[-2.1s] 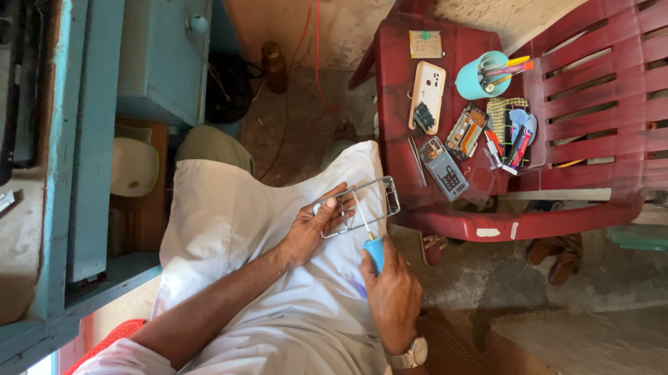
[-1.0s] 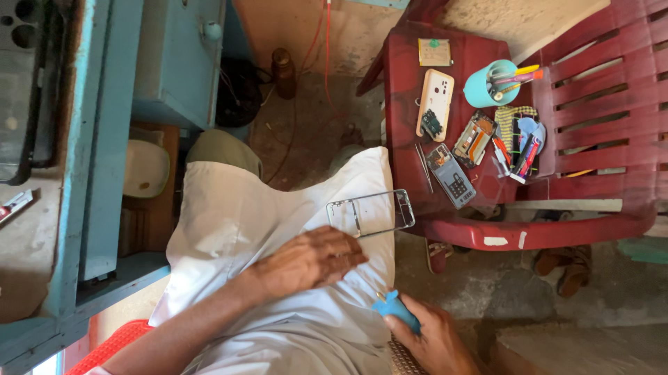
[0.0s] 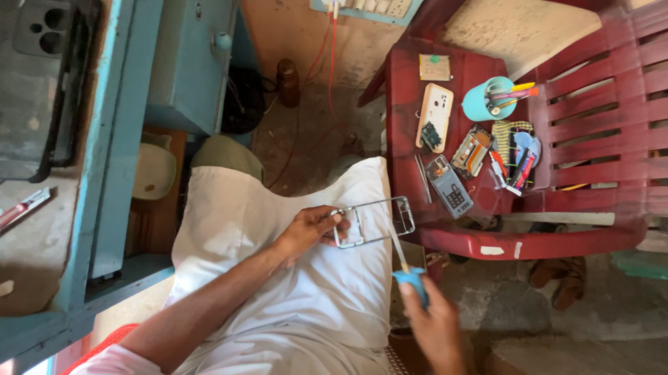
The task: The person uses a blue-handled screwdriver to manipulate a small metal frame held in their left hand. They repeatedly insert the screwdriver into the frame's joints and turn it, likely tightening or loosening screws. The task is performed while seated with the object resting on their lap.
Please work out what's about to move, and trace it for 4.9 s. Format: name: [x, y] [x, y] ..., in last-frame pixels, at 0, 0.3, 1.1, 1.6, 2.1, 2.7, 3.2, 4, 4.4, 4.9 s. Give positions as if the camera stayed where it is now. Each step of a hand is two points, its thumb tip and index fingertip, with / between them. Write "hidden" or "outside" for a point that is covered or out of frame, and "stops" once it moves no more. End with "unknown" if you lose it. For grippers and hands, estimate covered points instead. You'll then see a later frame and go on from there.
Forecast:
blue-handled screwdriver: [406, 271] [391, 264] [390, 269] [388, 270] [400, 266] [397, 265] [400, 264] [402, 263] [389, 265] [392, 266]
left hand: [343, 210]/[353, 212] [346, 220]/[361, 217] [345, 226]/[360, 222] [344, 227]/[359, 222] [342, 228]/[357, 224] [342, 229]/[356, 222] [342, 229]/[356, 222] [340, 229]/[355, 220] [340, 226]/[354, 218] [338, 215]/[354, 217]
right hand: [407, 287]/[412, 278] [387, 276]/[398, 267] [385, 283]/[402, 271] [383, 284]/[400, 271] [392, 279]/[411, 270] [392, 279]/[410, 270] [394, 278]/[412, 268] [397, 276]/[417, 266] [383, 279]/[403, 264] [387, 279]/[398, 269]

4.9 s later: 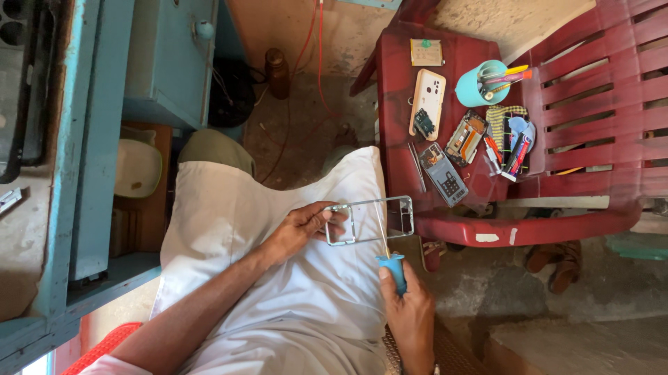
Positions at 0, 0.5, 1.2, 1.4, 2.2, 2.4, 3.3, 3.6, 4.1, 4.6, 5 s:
blue-handled screwdriver: [388, 256] [399, 260] [426, 324] [454, 350] [387, 272] [384, 266] [378, 264] [378, 269] [376, 260] [370, 261] [367, 261]
left hand: [333, 207]/[349, 209] [324, 192]/[326, 191] [379, 284]/[405, 285] [382, 289]/[402, 290] [332, 211]/[344, 212] [340, 214]/[351, 215] [341, 221]/[353, 219] [338, 218]/[350, 214] stops
right hand: [384, 269]/[395, 259] [393, 273]/[399, 262] [426, 336]/[430, 317] [449, 350]/[449, 337] [387, 285]/[390, 281] [381, 279]/[392, 270] [373, 278]/[390, 265] [374, 284]/[391, 270] [372, 274]/[386, 263] [365, 276]/[383, 262] [362, 276]/[380, 262]

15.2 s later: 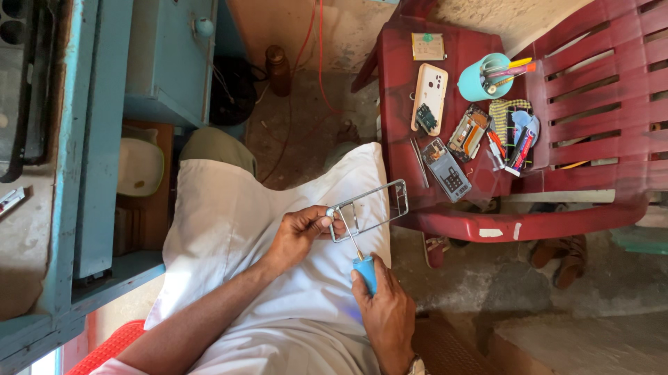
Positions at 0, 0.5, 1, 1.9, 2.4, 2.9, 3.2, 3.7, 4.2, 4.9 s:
metal phone frame: [368, 210] [369, 210] [368, 211] [368, 212] [368, 213] [374, 222] [376, 224] [372, 223] stops
blue-handled screwdriver: [361, 258] [360, 257] [360, 257] [359, 257] [359, 258] [379, 264] [397, 266] [409, 301] [400, 289] [388, 272]
left hand: [333, 215]/[345, 214] [333, 215]/[345, 212] [335, 213]/[345, 212] [334, 214]/[344, 212] [335, 214]/[345, 210] [342, 212]/[352, 211] [346, 209]/[345, 190] [361, 278]/[374, 264] [393, 297]/[398, 291] [342, 211]/[347, 212]
right hand: [355, 274]/[375, 254] [354, 274]/[375, 254] [353, 273]/[373, 253] [352, 274]/[372, 254] [353, 274]/[372, 253] [376, 279]/[385, 269] [394, 278]/[401, 271] [412, 322]/[418, 292] [476, 343]/[484, 328] [388, 284]/[395, 277]

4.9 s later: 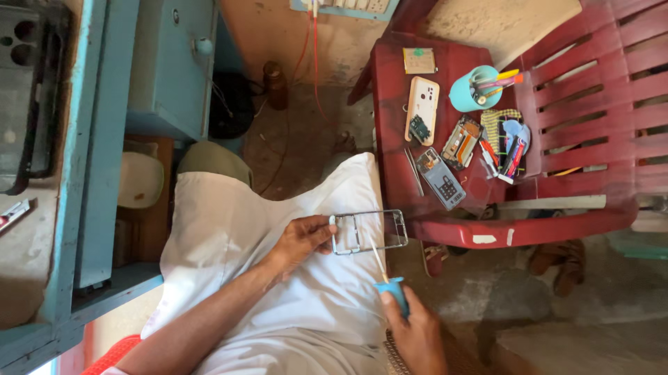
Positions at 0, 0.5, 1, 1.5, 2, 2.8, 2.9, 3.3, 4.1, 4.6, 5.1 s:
blue-handled screwdriver: [387, 281] [377, 274] [379, 275] [382, 275] [386, 279] [378, 275] [378, 275] [387, 280] [441, 346] [469, 331] [385, 279]
left hand: [340, 221]/[345, 222] [347, 231]/[353, 229] [346, 236]/[349, 237] [343, 238]/[346, 235] [344, 235]/[349, 233] [345, 238]/[346, 237] [344, 238]/[347, 238] [341, 222]/[344, 209] [383, 300]/[384, 292] [391, 304]/[399, 307] [339, 226]/[346, 220]
right hand: [387, 294]/[394, 286] [373, 288]/[384, 281] [375, 290]/[388, 284] [377, 292]/[394, 283] [381, 296]/[399, 282] [374, 291]/[390, 281] [373, 291]/[389, 283] [383, 295]/[392, 286] [442, 355]/[448, 336] [467, 335]/[468, 321] [383, 290]/[393, 285]

